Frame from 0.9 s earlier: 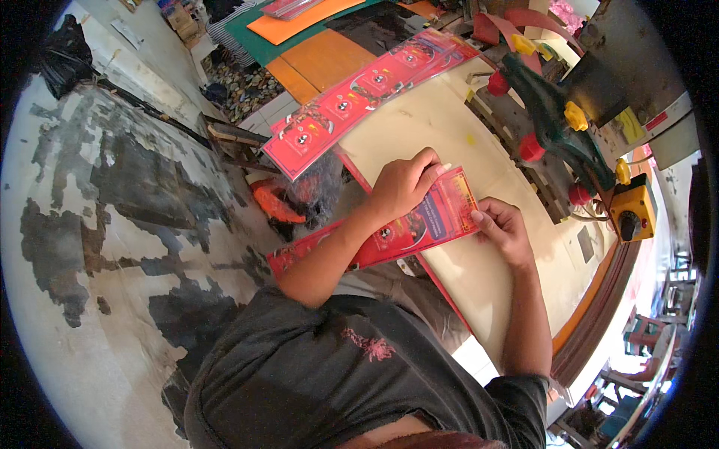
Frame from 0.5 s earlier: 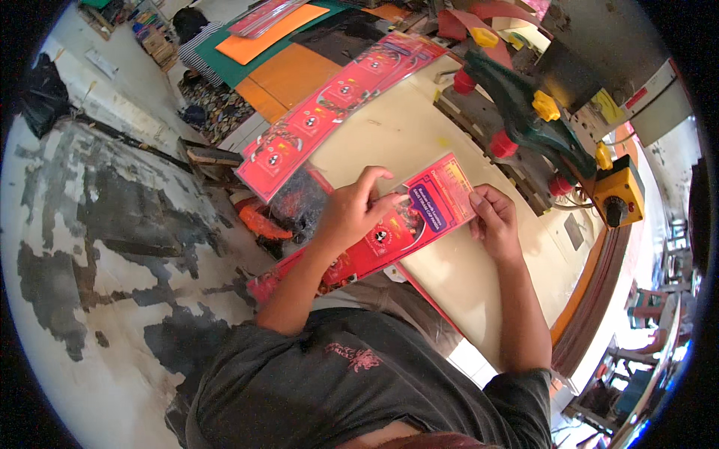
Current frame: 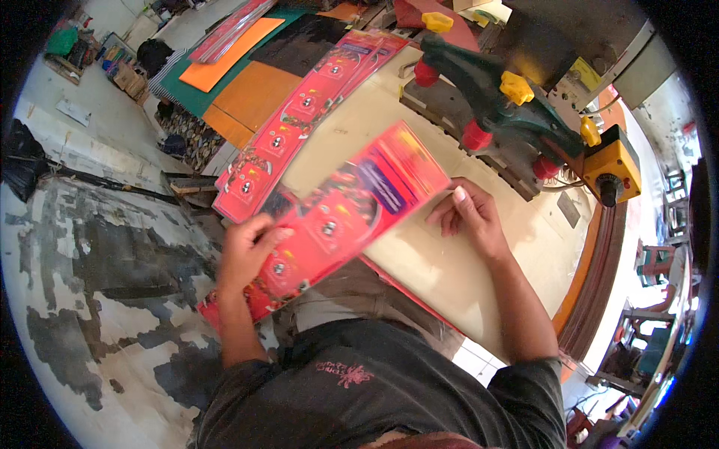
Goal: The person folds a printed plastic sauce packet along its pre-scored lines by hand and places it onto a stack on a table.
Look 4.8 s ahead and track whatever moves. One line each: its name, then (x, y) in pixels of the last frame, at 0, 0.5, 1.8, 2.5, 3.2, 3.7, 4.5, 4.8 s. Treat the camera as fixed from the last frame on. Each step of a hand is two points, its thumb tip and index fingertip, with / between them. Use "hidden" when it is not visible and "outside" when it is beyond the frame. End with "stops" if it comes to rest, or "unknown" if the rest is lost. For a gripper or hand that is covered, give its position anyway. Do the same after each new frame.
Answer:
red printed plastic sauce packet strip: (315, 238) (237, 106) (276, 67) (270, 82) stops
red printed plastic sauce packet strip: (290, 121) (290, 121) (290, 121) (303, 108) (289, 128) (294, 169) (360, 251) (367, 258)
left hand: (287, 225)/(271, 235) (240, 73)/(223, 91) (298, 65)/(284, 53) (335, 84)/(299, 50) (262, 70)/(264, 76) (275, 146)/(269, 160) (347, 231)/(334, 236) (356, 240)/(341, 246)
right hand: (455, 188)/(437, 195) (431, 205)/(424, 200) (433, 207)/(427, 206) (434, 205)/(428, 205) (433, 205)/(428, 204) (433, 207)/(427, 207) (461, 202)/(460, 156) (468, 201)/(462, 158)

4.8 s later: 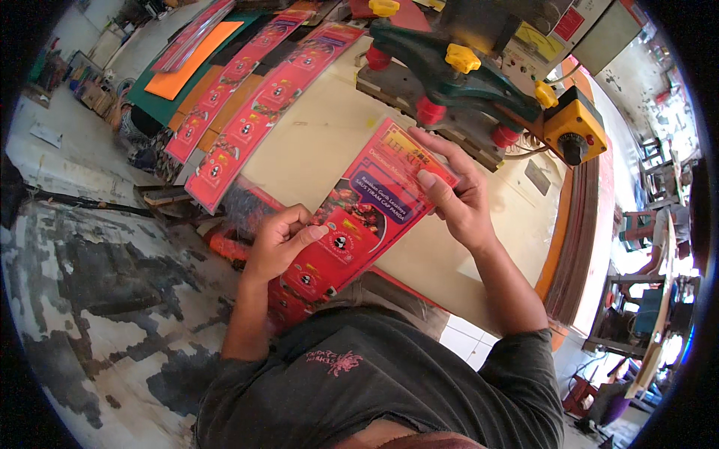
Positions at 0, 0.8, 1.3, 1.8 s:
red printed plastic sauce packet strip: (336, 245) (339, 255) (326, 237) (325, 215)
left hand: (324, 228)/(310, 236) (331, 230)/(310, 243) (320, 207)/(304, 221) (321, 183)/(308, 192)
right hand: (426, 175)/(416, 135) (426, 169)/(411, 146) (418, 179)/(400, 170) (413, 178)/(404, 197)

